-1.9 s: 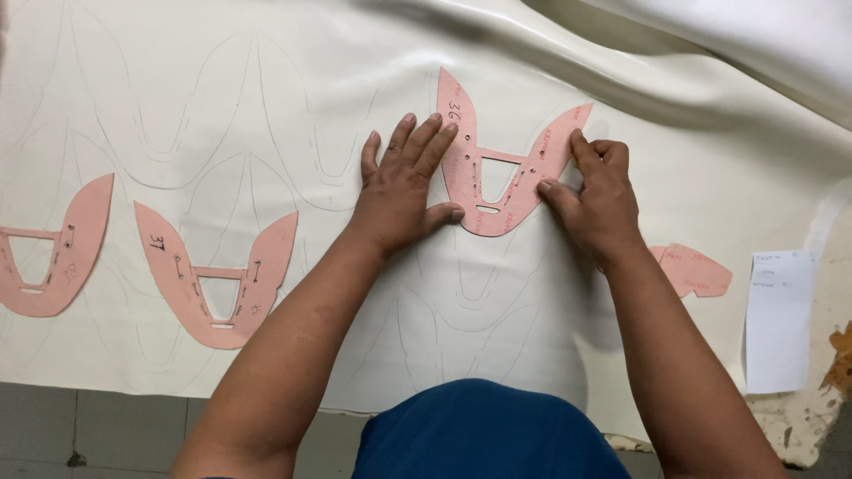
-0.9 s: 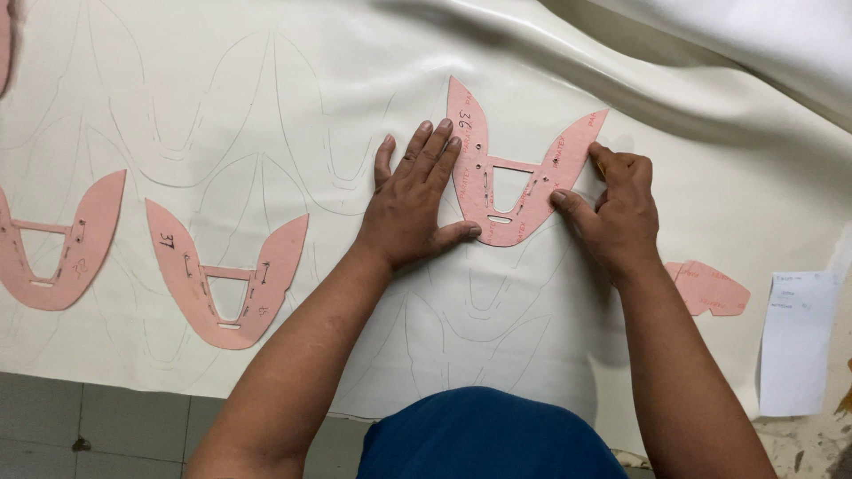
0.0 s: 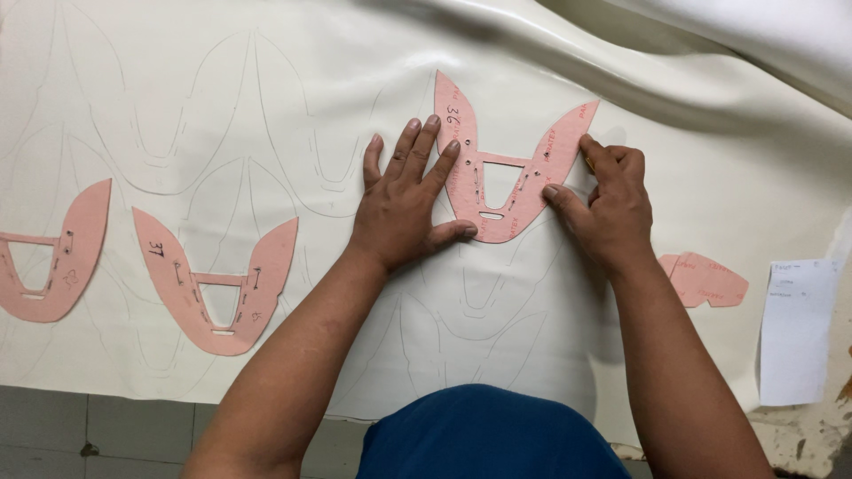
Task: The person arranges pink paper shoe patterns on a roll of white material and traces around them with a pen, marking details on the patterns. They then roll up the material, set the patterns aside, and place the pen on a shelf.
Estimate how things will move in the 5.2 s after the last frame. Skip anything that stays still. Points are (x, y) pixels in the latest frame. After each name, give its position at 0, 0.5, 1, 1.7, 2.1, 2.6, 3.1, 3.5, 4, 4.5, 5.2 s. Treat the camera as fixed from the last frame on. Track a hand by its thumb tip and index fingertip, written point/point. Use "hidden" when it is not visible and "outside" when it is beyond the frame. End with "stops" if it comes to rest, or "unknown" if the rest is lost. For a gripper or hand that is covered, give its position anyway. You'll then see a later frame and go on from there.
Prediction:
pink U-shaped shoe pattern marked 36: (505, 170) (505, 170) (506, 169) (507, 168) (506, 168) (505, 162) (507, 166) (506, 167) (473, 172) (473, 172) (505, 169)
thin yellow pen: hidden (593, 172) (561, 179) (546, 204) (533, 204) (511, 185) (510, 197) (499, 218) (502, 168) (500, 144) (561, 126)
right hand: (545, 195)/(584, 140) (580, 170)/(567, 167) (547, 177)/(545, 173) (530, 203)/(530, 202) (524, 205)/(520, 193) (499, 186)/(495, 174) (495, 196)/(495, 195) (485, 215)/(489, 205) (488, 166)/(487, 162) (489, 139)/(486, 141) (543, 126)/(540, 124)

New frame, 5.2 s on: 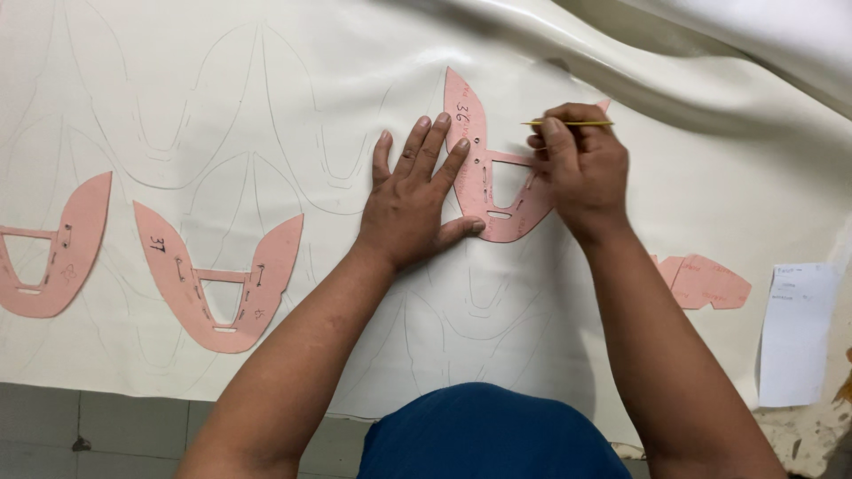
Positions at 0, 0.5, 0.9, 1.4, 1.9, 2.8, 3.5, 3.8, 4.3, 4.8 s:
pink U-shaped shoe pattern marked 36: (511, 166) (512, 169) (513, 169) (512, 168) (484, 174) (378, 283) stops
thin yellow pen: (568, 124) (600, 154) (597, 158) (567, 172) (590, 270) (535, 194) (520, 297) (517, 294) (520, 353) (502, 373)
left hand: (484, 229)/(462, 143) (485, 231)/(460, 145) (482, 229)/(460, 145) (479, 226)/(457, 140) (436, 213)/(418, 149) (374, 321)/(350, 288) (376, 315)/(352, 282) (381, 310)/(358, 277) (387, 304)/(365, 271) (383, 303)/(361, 268)
right hand: (551, 124)/(547, 121) (585, 150)/(579, 150) (578, 157)/(574, 159) (553, 167)/(558, 166) (580, 266)/(563, 267) (519, 196)/(517, 190) (500, 294)/(501, 286) (499, 290)/(503, 285) (498, 350)/(498, 344) (484, 371)/(484, 364)

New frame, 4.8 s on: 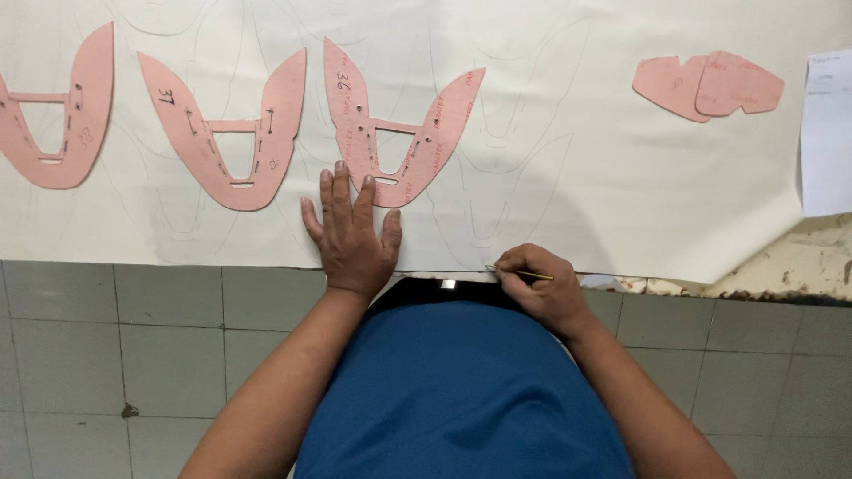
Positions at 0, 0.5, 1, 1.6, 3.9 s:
thin yellow pen: (522, 273) (642, 231) (826, 192) (705, 130) hidden
white paper slip: (828, 134) (828, 134) (800, 133) (667, 85) (635, 72)
left hand: (394, 215)/(368, 180) (382, 213)/(357, 179) (351, 208)/(327, 176) (342, 213)/(317, 179) (360, 182)/(333, 147)
right hand: (503, 274)/(502, 267) (619, 230)/(604, 211) (788, 178)/(829, 177) (674, 130)/(673, 133) (655, 131)/(651, 113)

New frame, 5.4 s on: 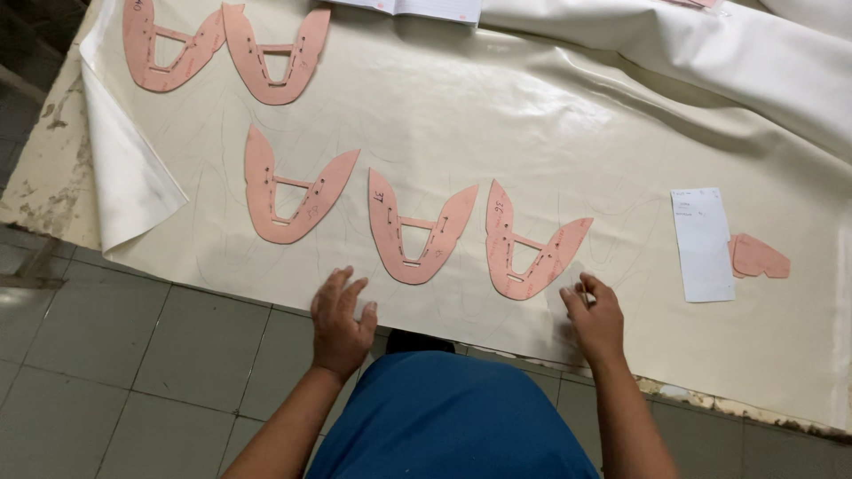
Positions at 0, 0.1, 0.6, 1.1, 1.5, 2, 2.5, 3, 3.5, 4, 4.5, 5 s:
pink U-shaped shoe pattern marked 36: (526, 246) (526, 246) (526, 262) (555, 261) (426, 223) (460, 224) (307, 111) (285, 54) stops
pink U-shaped shoe pattern marked 37: (417, 229) (417, 229) (417, 229) (417, 229) (395, 248) (419, 255) (298, 132) (280, 74) stops
pink U-shaped shoe pattern: (290, 188) (290, 188) (290, 188) (288, 191) (322, 203) (342, 207) (293, 122) (270, 56) stops
thin yellow pen: (584, 291) (584, 267) (573, 247) (654, 270) (491, 258) (469, 241) (446, 223) (560, 313) (571, 316) hidden hidden hidden
white paper slip: (703, 245) (703, 245) (703, 245) (703, 245) (703, 245) (703, 245) (703, 245) (703, 245) (703, 245) (674, 216) (576, 190) (576, 190)
pair of small pink pattern pieces: (758, 257) (758, 257) (758, 257) (758, 257) (758, 257) (758, 257) (758, 257) (758, 257) (758, 257) (758, 257) (734, 258) (664, 274)
left hand: (369, 308)/(360, 283) (381, 320)/(374, 294) (367, 316)/(361, 293) (310, 230)/(268, 198) (353, 243)/(331, 201) (373, 215)/(383, 214) (344, 150)/(331, 128) (330, 212)/(316, 177) (335, 263)/(335, 226) (401, 322)/(385, 287) (390, 309)/(372, 273) (397, 308)/(379, 271)
right hand: (565, 291)/(586, 277) (551, 268)/(587, 254) (543, 260)/(588, 240) (611, 264)/(617, 266) (464, 267)/(501, 257) (496, 261)/(505, 269) (423, 226)/(449, 218) (538, 314)/(563, 305) (563, 306)/(575, 299) (615, 274)/(645, 265) (695, 260)/(723, 246) (628, 286)/(665, 276)

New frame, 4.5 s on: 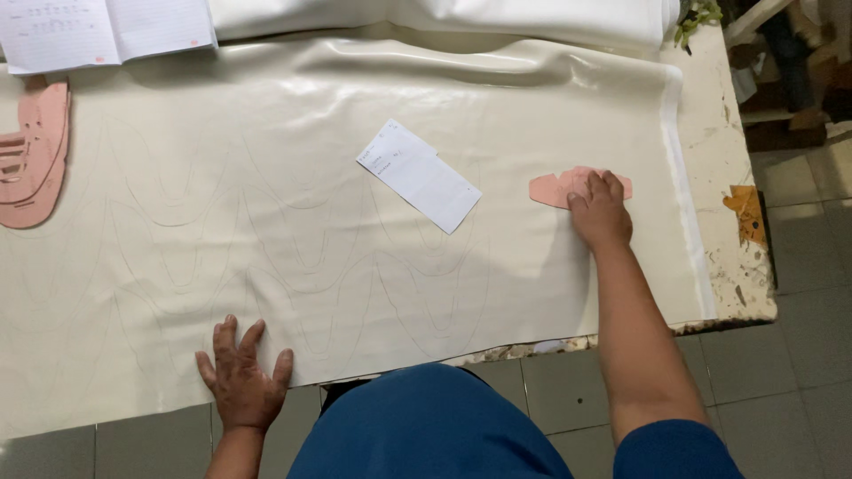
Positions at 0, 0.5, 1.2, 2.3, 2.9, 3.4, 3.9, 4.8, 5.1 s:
thin yellow pen: hidden hidden (565, 193) hidden (513, 159) outside (438, 201) (468, 239) (536, 285)
white paper slip: (418, 176) (418, 176) (418, 176) (418, 176) (418, 176) (418, 176) (380, 195) (331, 222) (328, 244)
pair of small pink pattern pieces: (580, 188) (524, 227) (545, 204) (525, 204) (486, 175) outside outside stops
glossy white sheet of material: (293, 213) (293, 213) (293, 213) (293, 213) (293, 213) (293, 213) (293, 213) (219, 233) (273, 218)
left hand: (290, 353)/(259, 324) (296, 349)/(265, 319) (404, 364)/(381, 339) (425, 368)/(398, 345) (355, 396)/(322, 376) (362, 387)/(331, 362) (291, 386)/(270, 375) outside (55, 400)/(81, 403)
right hand: (568, 193)/(591, 169) (516, 240)/(549, 218) (543, 211)/(568, 186) (516, 213)/(523, 174) (487, 185)/(517, 144) outside (423, 230)/(437, 176) (440, 248)/(480, 218) (510, 275)/(551, 280)

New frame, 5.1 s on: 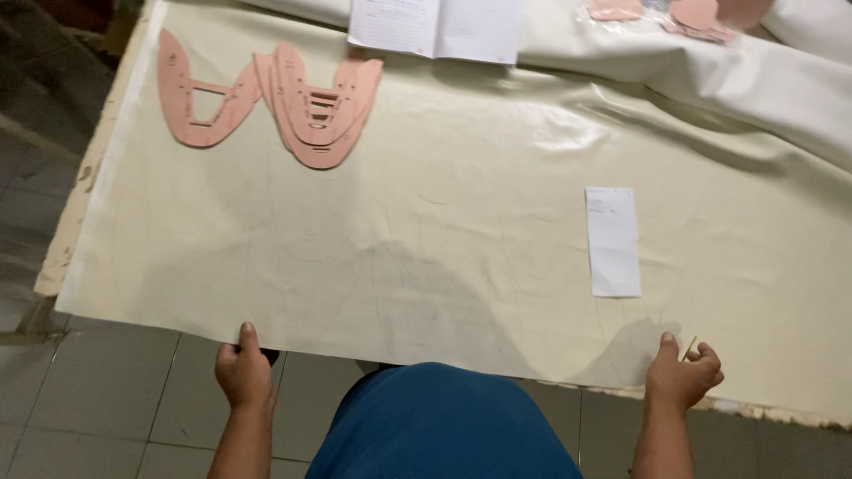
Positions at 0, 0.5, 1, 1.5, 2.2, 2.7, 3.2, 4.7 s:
thin yellow pen: (690, 349) (694, 367) (699, 386) (704, 406) (680, 422) (658, 363) (637, 307) hidden
white paper slip: (612, 242) (612, 242) (612, 242) (612, 242) (612, 242) (612, 242) (612, 270) (597, 88)
glossy white sheet of material: (473, 220) (486, 211) (489, 213) (489, 228) (487, 241) (480, 242) (481, 233) (497, 221)
left hand: (244, 324)/(254, 333) (205, 307)/(211, 307) (191, 294)/(195, 295) (187, 318)/(152, 315) (178, 348)/(159, 348) (171, 352)/(166, 352) (197, 356)/(189, 359) (294, 256)/(316, 288)
right hand: (667, 333)/(703, 348) (665, 373)/(644, 387) (681, 364)/(666, 370) (681, 389)/(677, 405) (659, 404)/(656, 416) (643, 346)/(633, 353) (615, 312)/(645, 311) (679, 327)/(676, 343)

